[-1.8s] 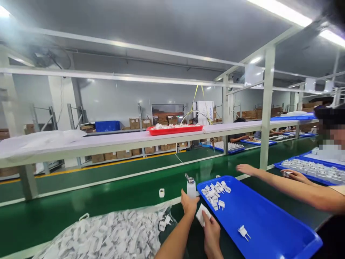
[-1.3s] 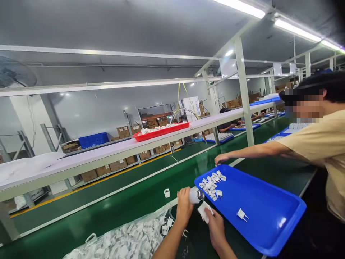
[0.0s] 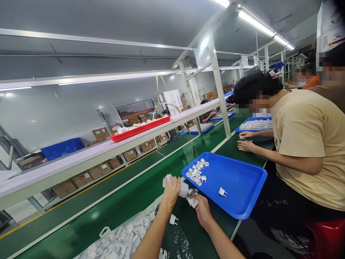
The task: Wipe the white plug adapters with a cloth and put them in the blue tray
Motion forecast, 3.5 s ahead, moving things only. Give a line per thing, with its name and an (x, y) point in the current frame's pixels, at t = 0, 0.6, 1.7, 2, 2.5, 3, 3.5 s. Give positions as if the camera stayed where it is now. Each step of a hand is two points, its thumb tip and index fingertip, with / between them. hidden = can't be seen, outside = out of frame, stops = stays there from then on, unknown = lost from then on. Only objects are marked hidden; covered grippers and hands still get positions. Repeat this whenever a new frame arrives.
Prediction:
white cloth: (192, 201) (193, 202) (193, 197) (191, 197) (193, 203) (192, 205) (214, 237)
white dispenser bottle with metal cap: (181, 189) (181, 188) (171, 183) (172, 180) (177, 184) stops
white plug adapter: (173, 219) (173, 219) (173, 219) (174, 220) (175, 221) (192, 250) outside
left hand: (179, 188)/(180, 179) (180, 187)/(182, 179) (176, 184)/(172, 182) (181, 183)/(176, 182) (179, 213)/(177, 207) (190, 257)/(188, 244) outside/(191, 246)
right hand: (193, 190)/(191, 187) (193, 189)/(191, 187) (196, 191)/(194, 190) (195, 192)/(193, 191) (192, 198)/(191, 197) (192, 199)/(191, 199) (213, 223)/(212, 228)

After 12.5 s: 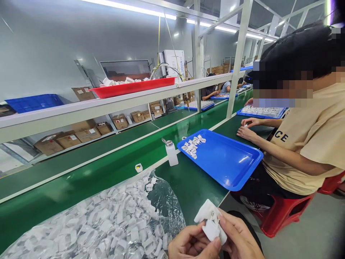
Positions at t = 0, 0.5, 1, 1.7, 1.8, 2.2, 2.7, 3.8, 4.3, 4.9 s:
white cloth: (207, 213) (250, 210) (242, 213) (231, 219) (237, 222) (237, 214) (237, 216) (201, 203) (205, 197) (216, 207)
white plug adapter: (212, 229) (221, 169) (234, 179) (234, 179) (234, 179) (234, 179) (234, 179) (234, 179) hidden hidden
white plug adapter: hidden hidden hidden (197, 196) (198, 195) (198, 194) (198, 202) (198, 201) (197, 205) (196, 208)
right hand: (221, 217)/(211, 214) (257, 207)/(250, 205) unknown

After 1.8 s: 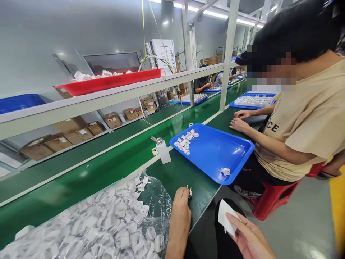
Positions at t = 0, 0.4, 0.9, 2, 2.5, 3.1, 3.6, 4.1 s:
white cloth: (227, 217) (228, 209) (228, 210) (192, 200) (197, 194) (207, 204) (208, 224) (198, 239)
white plug adapter: (190, 192) (190, 191) (190, 199) (191, 198) (189, 202) (187, 206) (193, 228) (182, 225)
left hand: (183, 202)/(194, 194) (189, 198)/(189, 186) (186, 208)/(186, 190) (188, 204)/(194, 196) (187, 212)/(188, 196) (184, 212)/(189, 200) (195, 237)/(185, 225) (184, 233)/(176, 227)
right hand: (227, 213)/(221, 209) (228, 206)/(225, 204) (228, 210)/(226, 206) (195, 207)/(187, 200) (197, 194)/(194, 196) (208, 201)/(204, 198) (208, 227)/(201, 212) (194, 238)/(188, 220)

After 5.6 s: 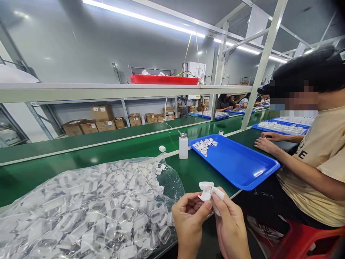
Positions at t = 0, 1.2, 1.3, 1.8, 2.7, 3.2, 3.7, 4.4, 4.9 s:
white cloth: (215, 196) (233, 193) (226, 190) (222, 199) (220, 191) (230, 194) (230, 196) (252, 174) (226, 175)
white plug adapter: (206, 194) (203, 189) (207, 193) (200, 189) (214, 198) (223, 198) (233, 189) (230, 165) (244, 168)
left hand: (211, 200)/(205, 196) (198, 190)/(204, 190) (206, 193)/(206, 189) (199, 188)/(199, 188) (214, 200)/(213, 200) (225, 205)/(213, 194) (225, 193)/(227, 195) (233, 168)/(227, 167) (197, 177)/(196, 165)
right hand: (212, 195)/(206, 188) (231, 193)/(227, 190) (228, 195)/(224, 187) (230, 194)/(220, 189) (219, 200)/(208, 199) (236, 190)/(227, 187) (236, 208)/(229, 190) (255, 174)/(247, 174) unknown

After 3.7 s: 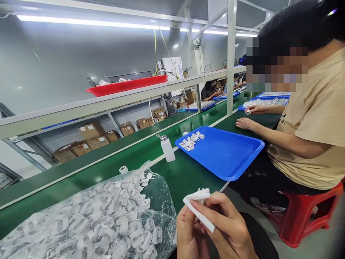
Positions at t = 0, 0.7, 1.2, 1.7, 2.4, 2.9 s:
white cloth: (198, 206) (231, 167) (204, 175) (176, 184) (211, 181) (190, 181)
white plug adapter: (197, 201) (209, 162) (223, 162) stops
left hand: (195, 203)/(202, 201) (213, 164)/(210, 163) (180, 182)/(179, 169) (141, 213)/(148, 209) (184, 186)/(181, 175) (180, 194)/(185, 185)
right hand: (208, 219)/(195, 201) (233, 167)/(228, 167) unknown

